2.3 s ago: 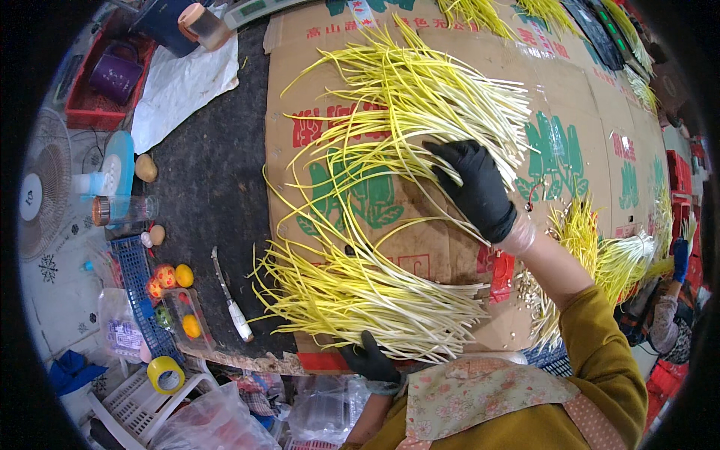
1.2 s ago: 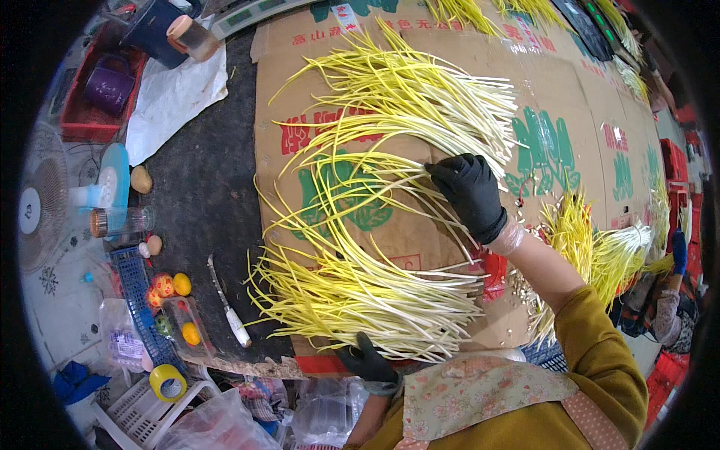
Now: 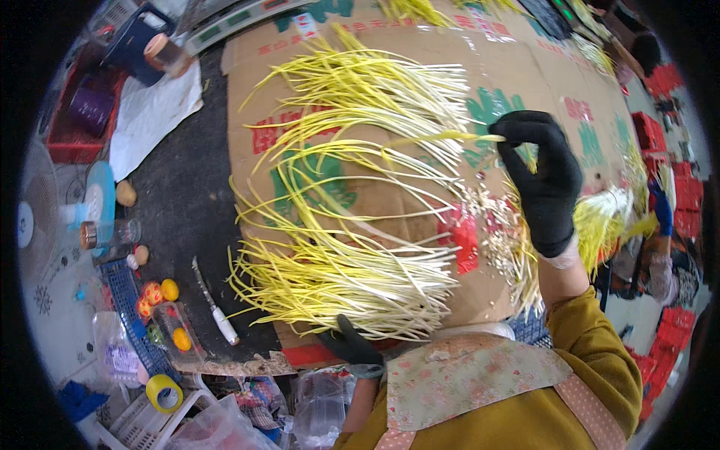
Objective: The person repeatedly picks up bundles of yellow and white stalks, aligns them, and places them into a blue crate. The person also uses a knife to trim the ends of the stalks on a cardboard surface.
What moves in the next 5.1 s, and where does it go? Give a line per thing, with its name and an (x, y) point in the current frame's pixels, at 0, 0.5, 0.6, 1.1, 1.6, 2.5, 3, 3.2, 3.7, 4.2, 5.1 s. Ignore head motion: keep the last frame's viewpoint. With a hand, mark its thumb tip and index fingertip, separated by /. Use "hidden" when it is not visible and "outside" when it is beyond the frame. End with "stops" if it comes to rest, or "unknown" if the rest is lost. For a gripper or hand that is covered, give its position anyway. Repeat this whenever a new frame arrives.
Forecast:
large bunch of yellow and white stalks: (354, 197) (354, 197) (354, 197) (356, 186) (355, 182) (352, 195) (353, 191) (355, 190) (354, 194) (354, 204) (356, 203)
left hand: (336, 317)/(318, 312) (332, 311)/(312, 304) (331, 312)/(314, 304) (335, 319)/(317, 316) (339, 324)/(316, 327) stops
right hand: (498, 148)/(501, 135) (583, 239)/(586, 229) (572, 234)/(579, 222) (436, 120)/(438, 94) (429, 75)/(418, 58) (390, 201)/(371, 178) (391, 173)/(379, 149) (392, 139)/(380, 109) (388, 165)/(367, 145) (386, 195)/(362, 183) (410, 73)/(407, 54)

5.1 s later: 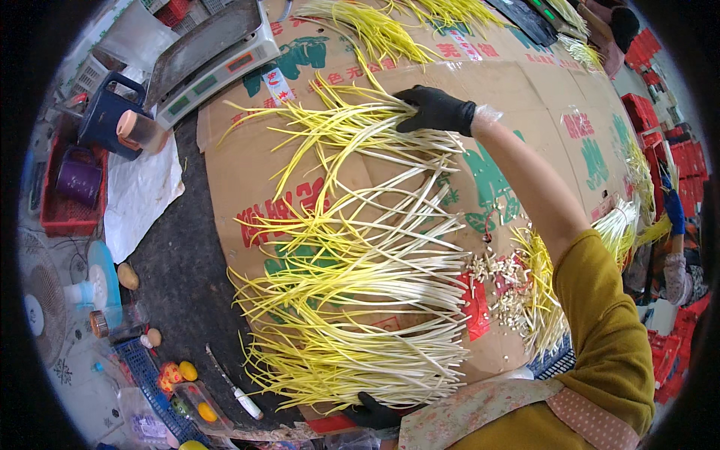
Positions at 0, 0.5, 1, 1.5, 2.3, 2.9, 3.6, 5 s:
left hand: (359, 393)/(337, 394) (358, 392)/(336, 393) (357, 393)/(336, 393) (356, 394)/(334, 397) (357, 393)/(333, 396) (357, 390)/(332, 393) (358, 380)/(338, 375) (363, 383)/(338, 383)
right hand: (398, 127)/(391, 103) (384, 140)/(378, 119) (435, 182)/(427, 167) (417, 187)/(415, 165) (424, 173)/(416, 161) (432, 192)/(421, 179) (450, 200)/(454, 181) (376, 203)/(367, 175)

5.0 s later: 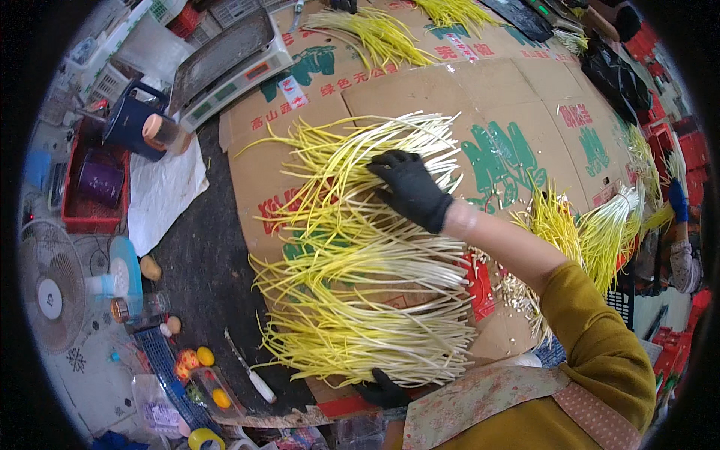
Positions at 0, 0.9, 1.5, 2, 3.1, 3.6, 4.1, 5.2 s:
right hand: (381, 195)/(372, 170) (411, 115)/(409, 114) (450, 130)/(444, 126) (460, 130)/(460, 127) (510, 231)/(492, 191) (469, 271)/(467, 251) (500, 265)/(499, 246) (407, 141)/(414, 135)

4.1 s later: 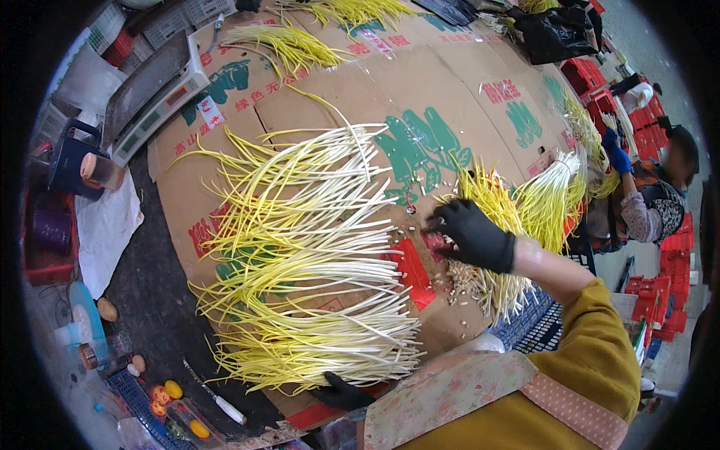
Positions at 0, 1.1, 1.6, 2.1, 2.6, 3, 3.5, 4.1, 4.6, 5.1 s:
large bunch of yellow and white stalks: (309, 264) (304, 268) (302, 256) (308, 263) (298, 267) (308, 281) (316, 310) (303, 317) (296, 320) (321, 282)
left hand: (323, 373)/(305, 377) (335, 376)/(315, 378) (330, 379)/(309, 384) (327, 380)/(309, 386) (332, 376)/(312, 378) (332, 371)/(313, 372) (328, 371)/(307, 368) (326, 359)/(325, 344) (327, 348)/(316, 330) (340, 331)/(310, 304)
right hand: (435, 251)/(431, 233) (324, 143)/(332, 135) (330, 121)/(340, 127) (331, 115)/(330, 129) (328, 126)/(335, 130) (323, 184)/(321, 150) (364, 249)/(344, 223) (330, 351)/(320, 315) (340, 368)/(313, 338) (367, 346)/(336, 314)

